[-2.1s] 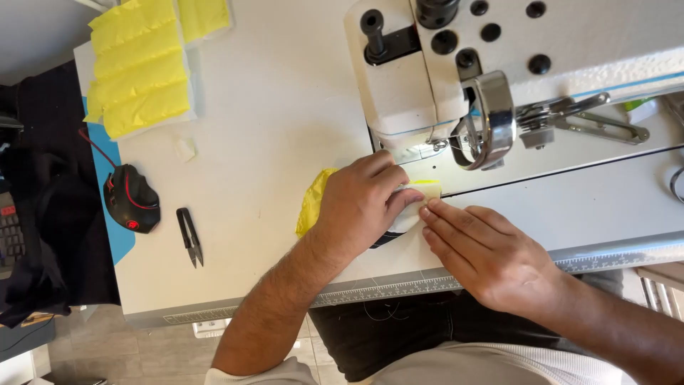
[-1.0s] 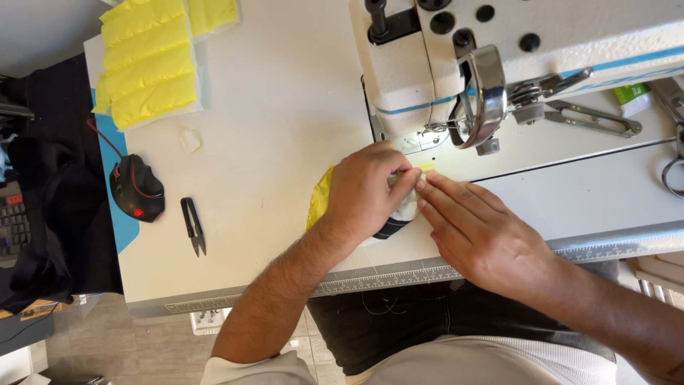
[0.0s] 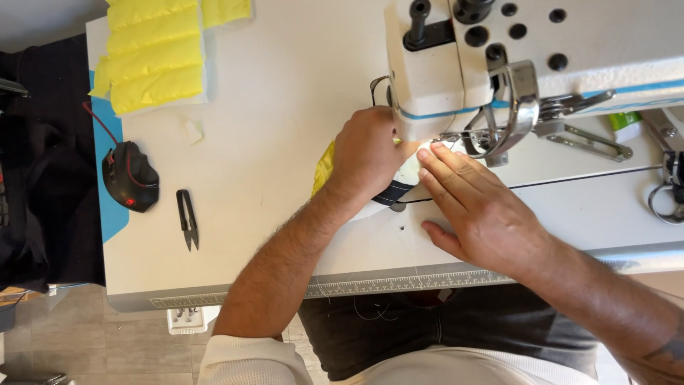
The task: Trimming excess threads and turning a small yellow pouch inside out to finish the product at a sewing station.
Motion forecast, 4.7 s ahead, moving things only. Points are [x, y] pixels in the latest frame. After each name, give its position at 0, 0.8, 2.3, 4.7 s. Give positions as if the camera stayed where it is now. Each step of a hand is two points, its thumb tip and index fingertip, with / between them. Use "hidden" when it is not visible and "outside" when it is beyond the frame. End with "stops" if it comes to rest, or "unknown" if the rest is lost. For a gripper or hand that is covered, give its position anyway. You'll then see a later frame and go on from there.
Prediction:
small yellow zipper pouch: [379, 174] [374, 175] [357, 183] [368, 174]
left hand: [419, 135]/[393, 147] [412, 145]/[404, 139] [420, 184]/[420, 176] [402, 136]/[400, 134]
right hand: [423, 220]/[421, 171] [487, 248]/[487, 225] [436, 193]/[436, 188] unknown

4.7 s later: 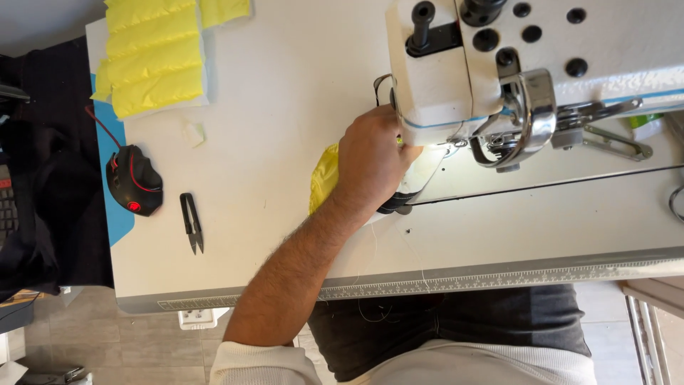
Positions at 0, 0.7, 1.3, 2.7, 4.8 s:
small yellow zipper pouch: [374, 176] [374, 178] [372, 176] [363, 169] [268, 239]
left hand: [409, 138]/[407, 135] [419, 130]/[403, 129] [419, 134]/[405, 136] [407, 126]/[390, 134] [285, 188]/[280, 190]

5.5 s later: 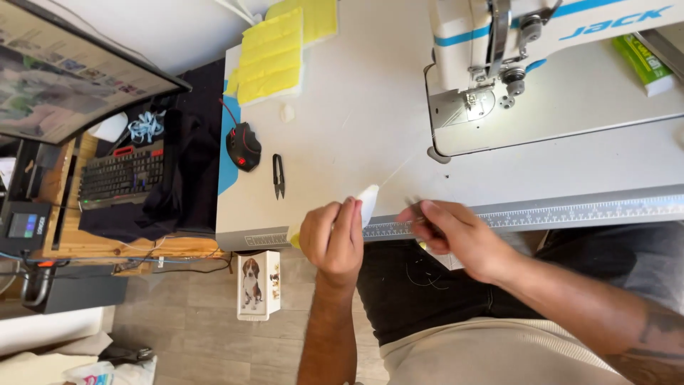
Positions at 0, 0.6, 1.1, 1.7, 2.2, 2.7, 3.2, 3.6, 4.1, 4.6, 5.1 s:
small yellow zipper pouch: [337, 219] [367, 223] [401, 232] [397, 236] [395, 244] [425, 254] [405, 245] [437, 252] [464, 272] [471, 305] [466, 309]
silver metal thread snips: [425, 219] [456, 199] [476, 244] [494, 239] [492, 227] [505, 222] [629, 113] [623, 101] stops
left hand: [358, 198]/[356, 197] [409, 211]/[409, 217] [446, 242]/[444, 251] [452, 243]/[449, 250] [459, 223]/[455, 223] [484, 234]/[486, 247] [418, 225]/[409, 235] [416, 228]/[408, 213] [448, 246]/[453, 243] [456, 256]/[465, 256] [462, 265]/[456, 267]
right hand: [427, 205]/[407, 221] [463, 182]/[436, 211] [477, 243]/[463, 263] [487, 230]/[484, 257] [476, 227]/[502, 219] [485, 220]/[510, 213] [589, 119]/[631, 110] [447, 299]/[466, 209] [491, 251]/[475, 217] [486, 259]/[467, 260] [481, 284]/[466, 291]

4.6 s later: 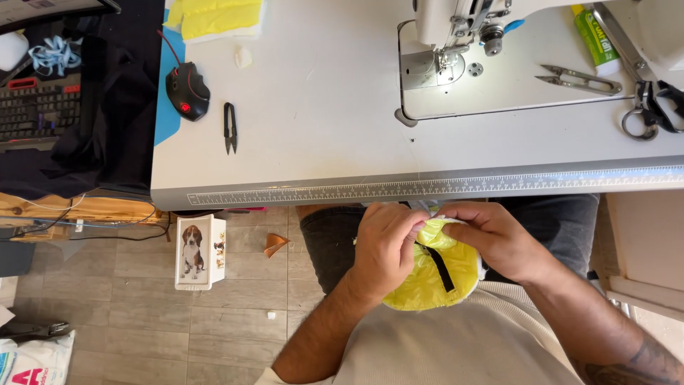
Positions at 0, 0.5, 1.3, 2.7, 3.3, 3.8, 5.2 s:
small yellow zipper pouch: [430, 267] [426, 271] [446, 254] [443, 213] [437, 175] [424, 177] [421, 173]
left hand: [421, 220]/[428, 220] [427, 228]/[419, 230] [430, 240]/[428, 222] [379, 205]/[394, 190] [396, 214]/[392, 196] [387, 215]/[385, 194] [374, 195]/[363, 172]
right hand: [446, 224]/[428, 225] [441, 247]/[426, 254] [479, 217]/[475, 207] [500, 190]/[491, 193] [471, 192]/[474, 176] [467, 193]/[466, 181] [478, 152]/[473, 142]

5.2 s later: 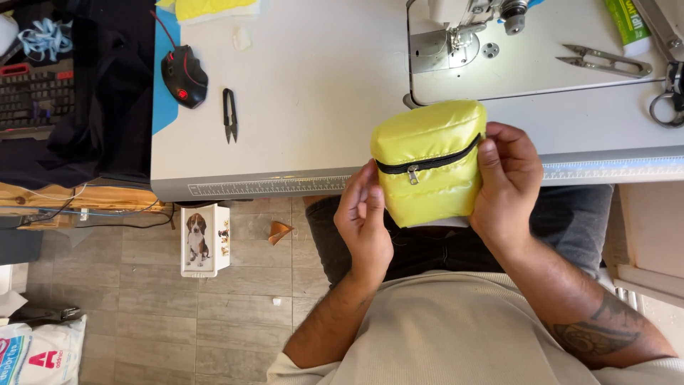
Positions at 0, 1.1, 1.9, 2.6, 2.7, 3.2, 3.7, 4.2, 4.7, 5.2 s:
small yellow zipper pouch: [430, 163] [309, 88] [285, 80] [273, 85] [258, 79] [193, 77] [312, 105] [356, 91] [352, 113] [342, 113]
silver metal thread snips: [606, 62] [606, 62] [606, 62] [606, 62] [606, 62] [606, 62] [606, 62] [606, 62] [615, 59] [514, 142]
left hand: [380, 186]/[368, 162] [292, 112]/[261, 101] [239, 93]/[242, 78] [233, 110]/[233, 92] [214, 107]/[208, 90] [133, 116]/[132, 97] [260, 130]/[258, 127] [395, 159]/[422, 120] [399, 143]/[413, 129] [408, 131]/[408, 134]
right hand: [491, 140]/[485, 129] [331, 53]/[330, 47] [314, 41]/[308, 34] [318, 27]/[303, 17] [312, 38]/[299, 30] [329, 43]/[321, 61] [410, 79]/[400, 101] [440, 110]/[430, 126] [562, 88]/[584, 55] [498, 142]/[486, 135]

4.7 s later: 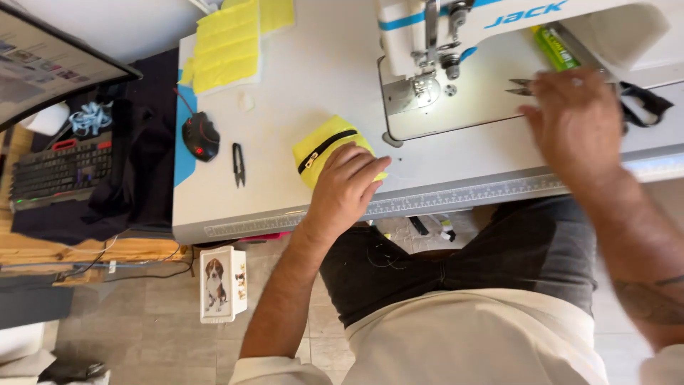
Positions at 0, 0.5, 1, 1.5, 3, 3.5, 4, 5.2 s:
small yellow zipper pouch: [337, 153] [329, 154] [344, 174] [350, 175] [326, 192] [335, 211] [361, 207] [356, 205]
silver metal thread snips: [547, 89] [469, 164] [420, 175] [473, 152] [477, 128] stops
left hand: [380, 175]/[388, 161] [387, 163]/[387, 166] [393, 167]/[394, 165] [381, 213]/[389, 222] [322, 213]/[295, 199] [337, 206]/[339, 186] [357, 194]/[358, 194] [365, 195]/[365, 192]
right hand: [519, 115]/[530, 87] [467, 166]/[456, 160] [409, 178]/[419, 176] [461, 150]/[468, 146] [366, 185]/[369, 171] [373, 199]/[370, 192] [387, 194]/[388, 191] [374, 195]/[380, 193]

